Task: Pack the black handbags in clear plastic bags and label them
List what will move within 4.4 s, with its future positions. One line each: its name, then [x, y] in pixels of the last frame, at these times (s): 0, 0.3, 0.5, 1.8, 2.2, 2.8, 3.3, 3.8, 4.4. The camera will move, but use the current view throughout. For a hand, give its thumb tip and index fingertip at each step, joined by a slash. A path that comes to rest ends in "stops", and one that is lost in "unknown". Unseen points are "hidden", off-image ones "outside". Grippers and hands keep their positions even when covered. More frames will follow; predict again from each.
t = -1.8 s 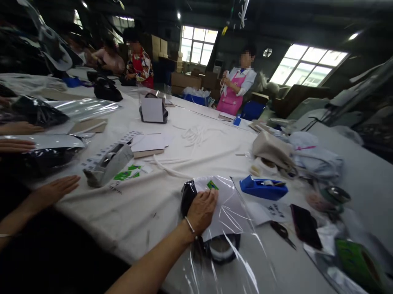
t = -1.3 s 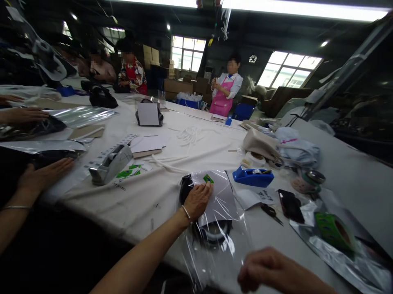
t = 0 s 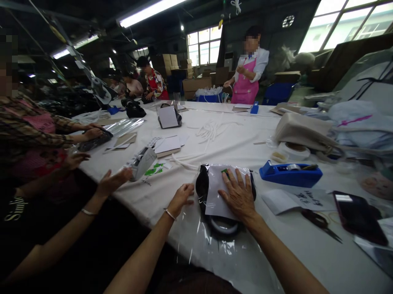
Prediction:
black handbag in clear plastic bag: [225, 198] [223, 198] [224, 198] [217, 198] [216, 196] [215, 202] [219, 197] stops
left hand: [195, 183]/[196, 187] [190, 199]/[188, 207] [189, 203]/[189, 209] [180, 261]/[180, 267] [181, 240]/[182, 249] [183, 269]/[187, 263] [184, 219]/[192, 218] [196, 228]/[202, 229] [212, 217]/[212, 219]
right hand: [221, 189]/[223, 174] [214, 187]/[221, 173] [212, 188]/[221, 174] [213, 192]/[216, 176] [213, 191]/[217, 175] [210, 194]/[211, 177] [213, 190]/[216, 175] [215, 194]/[217, 177] [215, 194]/[217, 177]

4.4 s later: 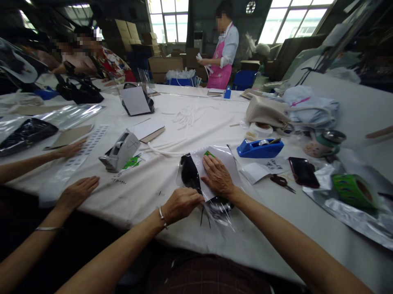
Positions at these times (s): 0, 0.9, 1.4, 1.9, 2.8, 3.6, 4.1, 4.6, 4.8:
left hand: [202, 201]/[203, 203] [204, 182]/[204, 184] [205, 182]/[204, 185] [204, 183]/[203, 186] [200, 182]/[203, 185] [202, 180]/[202, 185] stops
right hand: [201, 178]/[202, 161] [223, 172]/[220, 166] [220, 185]/[218, 191] [223, 211]/[217, 207] [226, 196]/[228, 185] [242, 169]/[239, 161] [246, 150]/[247, 142] [249, 156]/[249, 150] [269, 167]/[257, 159]

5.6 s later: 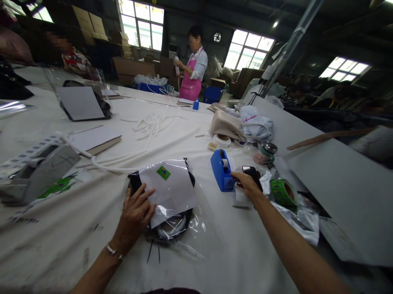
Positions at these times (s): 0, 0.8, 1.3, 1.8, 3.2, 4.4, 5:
black handbag in clear plastic bag: [163, 197] [166, 196] [166, 197] [167, 196] [142, 200] stops
left hand: [153, 204]/[152, 210] [153, 204]/[153, 211] [153, 205]/[155, 209] [154, 205]/[156, 208] [128, 223]/[128, 221] [133, 227]/[133, 223] [127, 233]/[130, 229]
right hand: [232, 172]/[232, 175] [231, 189]/[232, 191] [169, 198]/[174, 200] [187, 184]/[196, 185] [146, 252]/[138, 254] [142, 278]/[137, 269] [141, 267]/[129, 269]

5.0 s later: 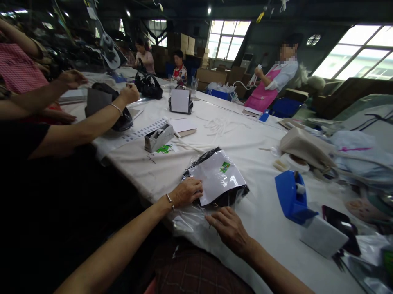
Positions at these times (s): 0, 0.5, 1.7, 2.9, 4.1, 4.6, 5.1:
left hand: [202, 195]/[203, 194] [194, 201]/[196, 206] [203, 179]/[203, 182] [206, 179]/[202, 181] [203, 180]/[204, 182] [204, 181]/[204, 181] [198, 175]/[199, 180]
right hand: [214, 222]/[205, 218] [215, 209]/[209, 209] [225, 206]/[225, 198] [311, 198]/[309, 204] [204, 181]/[209, 184] [208, 177]/[211, 169] [210, 180]/[209, 156]

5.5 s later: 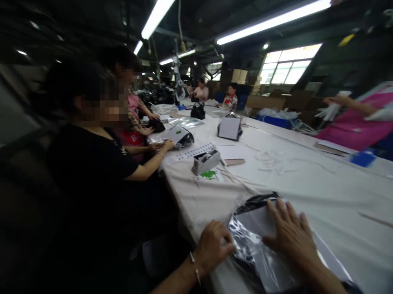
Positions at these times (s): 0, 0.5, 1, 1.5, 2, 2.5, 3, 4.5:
black handbag in clear plastic bag: [279, 245] [259, 220] [260, 223] [273, 243] [274, 239] [266, 235] [279, 240] [278, 237]
left hand: [234, 248]/[229, 245] [235, 259]/[225, 249] [225, 250]/[223, 243] [219, 239]/[228, 235] [237, 264]/[239, 251] [234, 262]/[237, 247] [235, 260]/[237, 246] [229, 258]/[234, 248]

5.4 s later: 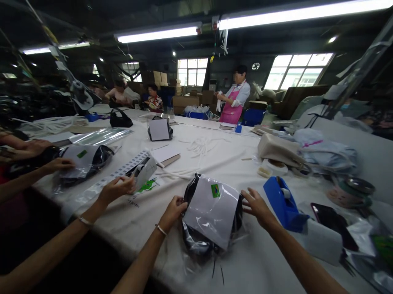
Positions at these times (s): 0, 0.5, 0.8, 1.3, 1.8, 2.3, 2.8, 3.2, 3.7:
black handbag in clear plastic bag: [212, 214] [231, 238] [230, 239] [227, 233] [217, 224] [225, 201] [225, 199] [230, 198] [228, 193]
left hand: [190, 203]/[186, 203] [184, 242]/[186, 249] [201, 206]/[201, 209] [207, 187]/[209, 186] [195, 192]/[195, 193] [183, 210]/[185, 207] [197, 198]/[196, 199] [206, 216]/[205, 215] [209, 207]/[207, 195]
right hand: [242, 189]/[244, 189] [217, 180]/[219, 182] [211, 184]/[221, 189] [204, 184]/[203, 184] [213, 265]/[199, 237] [265, 217]/[263, 203] [251, 227]/[257, 231] [251, 222]/[252, 217] [252, 209]/[260, 200]

